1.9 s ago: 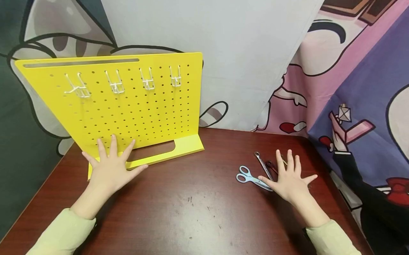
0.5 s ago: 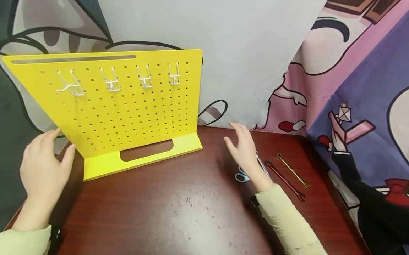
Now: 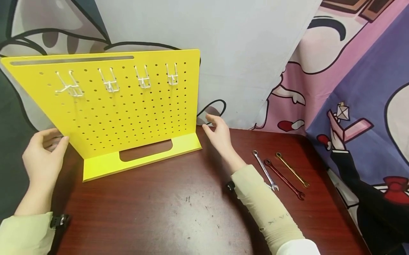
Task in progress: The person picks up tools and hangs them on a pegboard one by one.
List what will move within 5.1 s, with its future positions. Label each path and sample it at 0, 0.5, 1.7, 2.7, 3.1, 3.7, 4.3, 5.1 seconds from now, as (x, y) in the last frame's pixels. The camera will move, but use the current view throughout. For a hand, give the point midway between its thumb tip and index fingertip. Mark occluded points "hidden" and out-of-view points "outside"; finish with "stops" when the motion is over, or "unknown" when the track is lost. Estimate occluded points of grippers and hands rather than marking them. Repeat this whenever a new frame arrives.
yellow pegboard: (128, 110) (128, 110) (147, 109) (195, 108) (201, 109) stops
left hand: (57, 133) (67, 137) (88, 131) (139, 119) (145, 119) (146, 116) (128, 60) (152, 55)
right hand: (205, 119) (194, 112) (207, 115) (247, 125) (253, 127) stops

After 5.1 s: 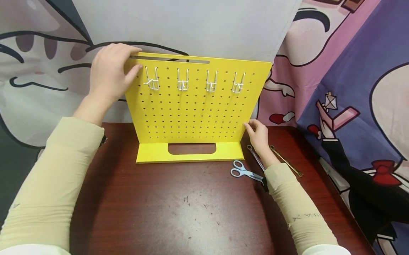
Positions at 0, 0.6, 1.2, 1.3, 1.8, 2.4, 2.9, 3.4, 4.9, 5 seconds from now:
gold wrench: (288, 163) (288, 163) (288, 163) (288, 163) (288, 163) (279, 155) (283, 160) (283, 149) (246, 114) (245, 114)
right hand: (245, 123) (250, 123) (281, 137) (283, 142) (283, 156) (281, 158) (281, 159) (281, 146) (246, 107) (244, 106)

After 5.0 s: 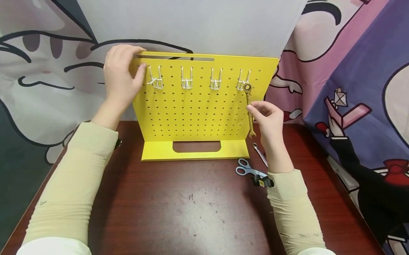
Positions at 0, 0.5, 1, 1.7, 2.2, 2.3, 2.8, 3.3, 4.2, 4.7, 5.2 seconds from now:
gold wrench: (250, 112) (244, 106) (239, 104) (238, 99) stops
red wrench: (285, 174) (285, 174) (285, 174) (285, 174) (285, 174) (285, 174) (285, 174) (279, 163) (279, 164) (284, 169) (279, 162)
right hand: (250, 104) (242, 100) (239, 99) (251, 123) (264, 144) (267, 148) (279, 160) (279, 164) (280, 166) (280, 167) (274, 157)

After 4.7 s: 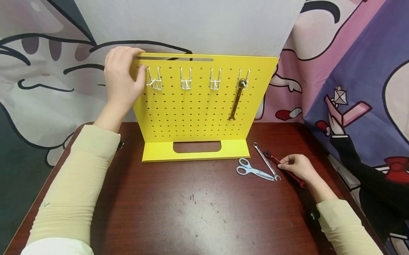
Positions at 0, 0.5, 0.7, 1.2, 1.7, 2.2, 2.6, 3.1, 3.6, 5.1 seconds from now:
red wrench: (285, 169) (280, 162) (272, 155) (253, 145) (236, 129) (226, 115) (222, 111) (218, 107) (215, 105) (212, 102)
right hand: (280, 166) (274, 156) (268, 152) (248, 140) (232, 125) (223, 111) (220, 105) (216, 102) (214, 101) (253, 139)

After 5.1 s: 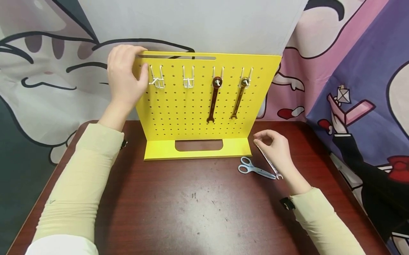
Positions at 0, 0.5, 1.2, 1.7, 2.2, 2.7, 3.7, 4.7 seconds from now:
silver wrench: (269, 161) (269, 161) (269, 161) (268, 159) (269, 160) (271, 157) (238, 140) (202, 115)
right hand: (256, 138) (265, 148) (265, 153) (264, 155) (265, 155) (267, 152) (236, 135) (199, 110)

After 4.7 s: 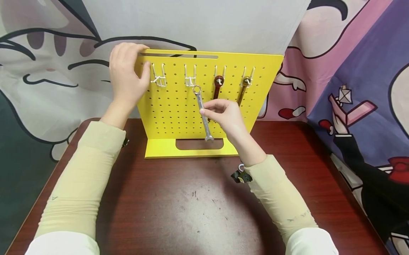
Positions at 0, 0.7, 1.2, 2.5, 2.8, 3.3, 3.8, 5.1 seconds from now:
silver wrench: (203, 114) (195, 105) (192, 103) (190, 99) stops
light blue scissors: (242, 167) (242, 167) (242, 167) (242, 167) (242, 167) (242, 167) (242, 167) (255, 167)
right hand: (200, 109) (193, 98) (189, 97) (221, 127) (235, 140) (252, 157) (257, 167) (259, 172)

